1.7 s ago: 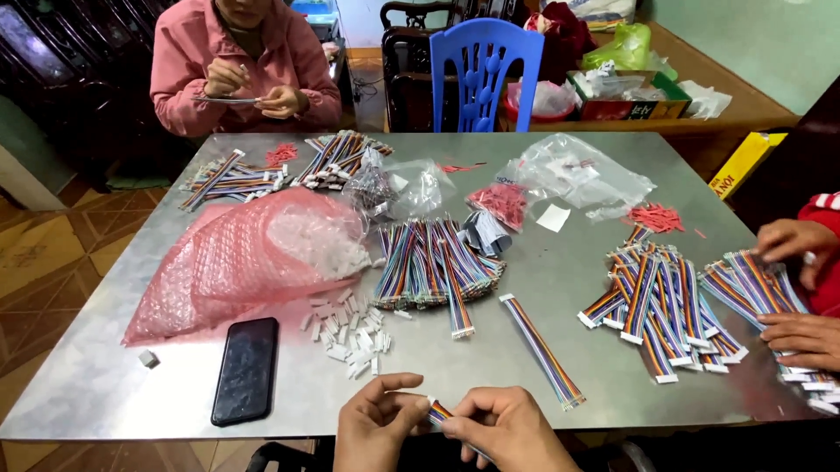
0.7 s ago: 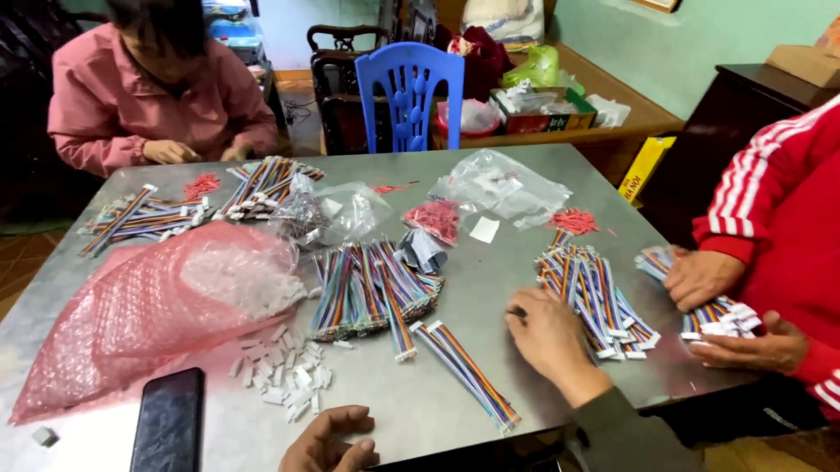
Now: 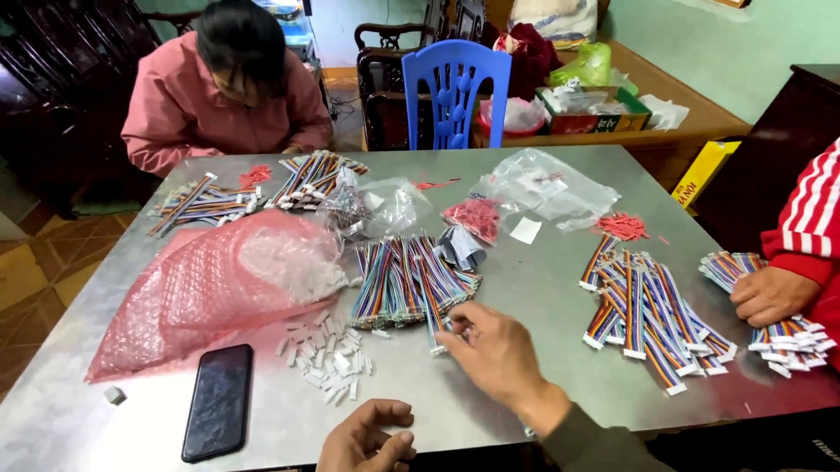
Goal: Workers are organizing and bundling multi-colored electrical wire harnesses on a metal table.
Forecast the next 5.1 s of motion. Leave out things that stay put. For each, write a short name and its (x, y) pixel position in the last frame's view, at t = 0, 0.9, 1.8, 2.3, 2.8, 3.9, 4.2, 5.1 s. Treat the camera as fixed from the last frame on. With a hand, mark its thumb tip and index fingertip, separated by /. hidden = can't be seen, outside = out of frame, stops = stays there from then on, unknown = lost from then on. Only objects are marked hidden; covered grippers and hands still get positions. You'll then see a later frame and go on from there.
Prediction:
rainbow ribbon wire harness: (432, 315) (430, 384) (447, 397) (452, 433) (446, 452) (458, 461) (489, 445) (446, 417)
left hand: (412, 431)/(408, 413) (432, 441)/(429, 454) (433, 469)/outside unknown
right hand: (437, 338)/(449, 326) (419, 430)/(432, 441) (421, 446)/(432, 451) (438, 411)/(457, 422) (423, 437)/(451, 449) (420, 430)/(448, 442) (444, 408)/(472, 420) (430, 423)/(433, 433)

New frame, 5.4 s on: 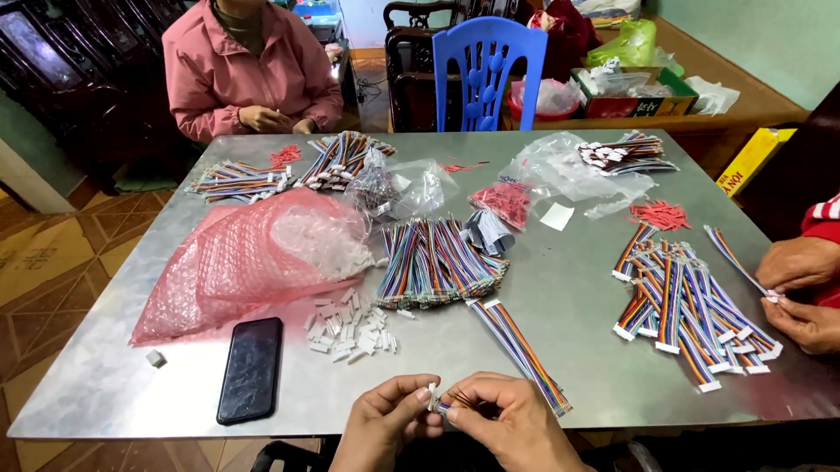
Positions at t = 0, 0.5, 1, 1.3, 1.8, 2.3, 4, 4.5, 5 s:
rainbow ribbon wire harness: (459, 412) (465, 409) (464, 406) (466, 407) (463, 411) (462, 404) (443, 383) (453, 408) (459, 434)
small white plastic connector: (433, 397) (436, 399) (438, 405) (436, 410) (438, 408) (440, 401) (430, 311) (449, 334) (443, 371)
left hand: (430, 393)/(438, 382) (432, 395)/(441, 385) (432, 411)/(441, 390) (434, 412)/(441, 395) (436, 408)/(441, 393) (432, 402)/(441, 393) (461, 447)/(432, 462) unknown
right hand: (446, 409)/(448, 419) (448, 408)/(469, 427) (451, 417)/(463, 432) (448, 419)/(455, 432) (444, 416)/(453, 429) (448, 408)/(448, 424) (444, 437)/(453, 441) (453, 407)/(461, 413) (452, 401)/(466, 414)

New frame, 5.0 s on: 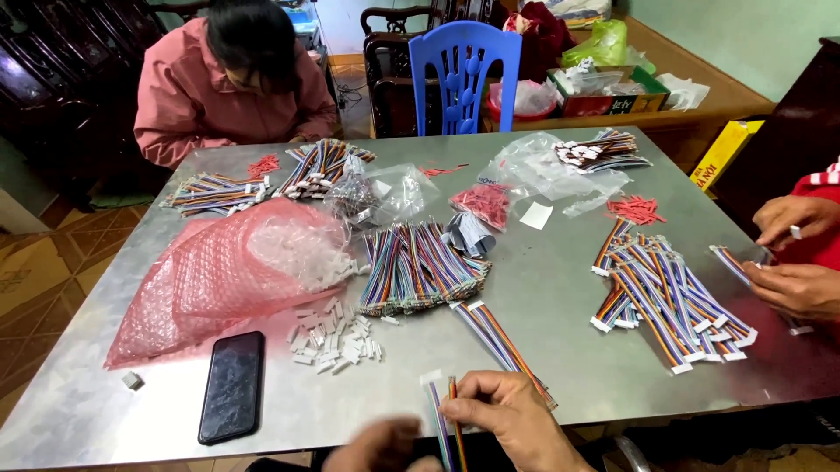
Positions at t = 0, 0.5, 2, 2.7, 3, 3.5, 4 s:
rainbow ribbon wire harness: (449, 439) (434, 460) (455, 452) stops
small white plastic connector: (430, 376) hidden (427, 417) stops
left hand: (433, 462)/(424, 426) (443, 422)/(429, 431) (424, 405)/(431, 399) stops
right hand: (441, 406)/(456, 419) (435, 442)/(453, 448) (441, 418)/(451, 434) (441, 418)/(450, 434) (443, 417)/(451, 433) (447, 418)/(456, 436) (444, 418)/(455, 439)

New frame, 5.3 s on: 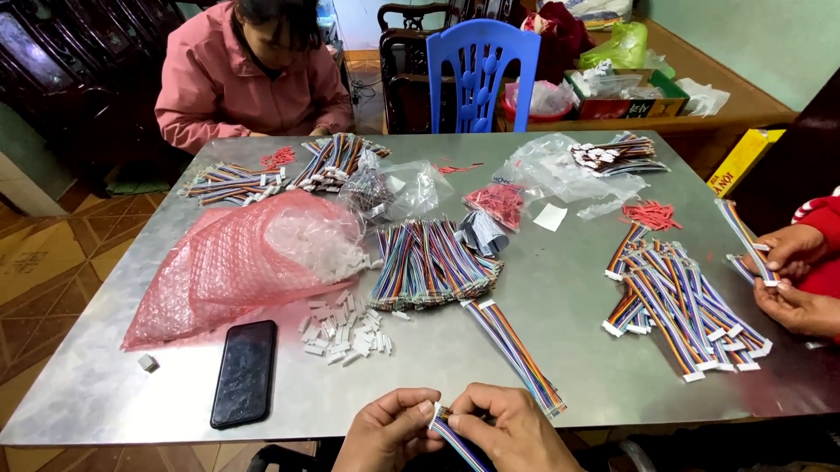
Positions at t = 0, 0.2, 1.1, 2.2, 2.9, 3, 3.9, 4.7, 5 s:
rainbow ribbon wire harness: (462, 448) (466, 451) (468, 443) (456, 429) (463, 434) (465, 436) (462, 446) (520, 385) (523, 356)
small white plastic connector: (434, 414) (437, 414) (440, 409) (437, 405) (432, 400) (433, 403) (431, 408) (475, 324) (473, 306)
left hand: (432, 407)/(438, 397) (435, 414)/(441, 400) (440, 417)/(441, 398) (438, 412)/(439, 396) (429, 408)/(433, 394) (429, 409)/(434, 397) (428, 399)/(427, 427) (428, 386)/(433, 375) (401, 318)/(386, 288)
right hand: (452, 417)/(458, 434) (454, 421)/(464, 435) (453, 415)/(455, 427) (450, 410)/(455, 421) (445, 410)/(449, 424) (445, 412)/(449, 429) (441, 420)/(449, 438) (490, 355)/(492, 364) (511, 353)/(520, 342)

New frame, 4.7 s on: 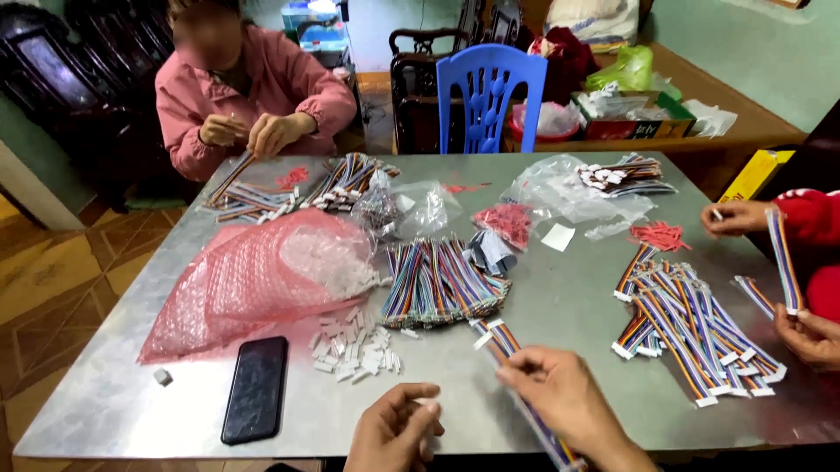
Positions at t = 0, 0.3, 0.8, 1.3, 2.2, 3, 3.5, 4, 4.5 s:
rainbow ribbon wire harness: (528, 404) (532, 374) (537, 375) stops
rainbow ribbon wire harness: hidden hidden (396, 291) (447, 366) (439, 388) (469, 398) (468, 397) (483, 433) (472, 461)
small white plastic connector: (483, 341) (481, 323) stops
left hand: (436, 402)/(441, 392) (409, 334)/(396, 304) (379, 301)/(377, 312) (432, 416)/(445, 413) (441, 436)/(435, 446) (452, 445)/(446, 457) (461, 458)/(448, 464) (463, 455)/(455, 447) (458, 425)/(448, 432)
right hand: (498, 372)/(500, 382) (519, 371)/(528, 360) (525, 373)/(535, 363) (449, 390)/(448, 407) (449, 419)/(442, 424) (439, 435)/(444, 434) (446, 421)/(465, 432) (469, 394)/(484, 406) (441, 445)/(465, 455)

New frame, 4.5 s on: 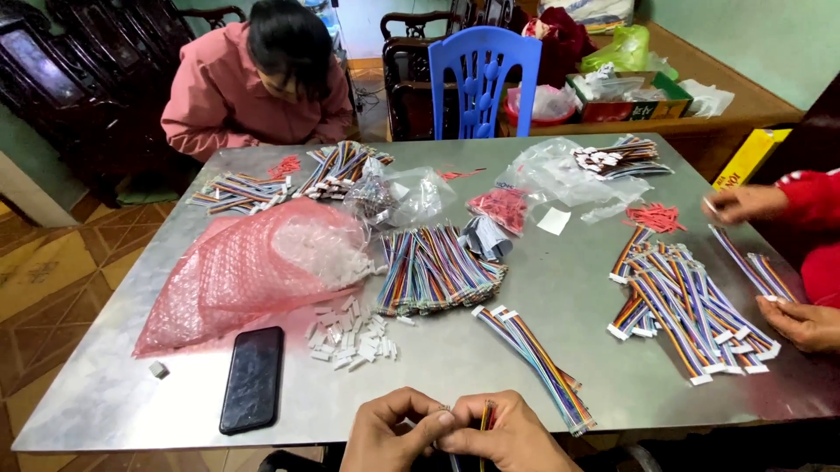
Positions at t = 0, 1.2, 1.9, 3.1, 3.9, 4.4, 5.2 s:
rainbow ribbon wire harness: (469, 448) (500, 436) (466, 407) (470, 411) (474, 414) (474, 413) (461, 418)
small white plastic connector: hidden hidden (434, 398) (445, 413) stops
left hand: (454, 413)/(444, 420) (368, 379)/(363, 362) (431, 401)/(438, 386) (442, 423)/(450, 403) (446, 422)/(448, 405) (445, 419)/(450, 403) (445, 415)/(449, 398)
right hand: (437, 433)/(461, 442) (454, 407)/(465, 416) (457, 416)/(470, 428) (461, 429)/(467, 442) (463, 428)/(481, 440) (462, 422)/(491, 436) (453, 417)/(463, 432)

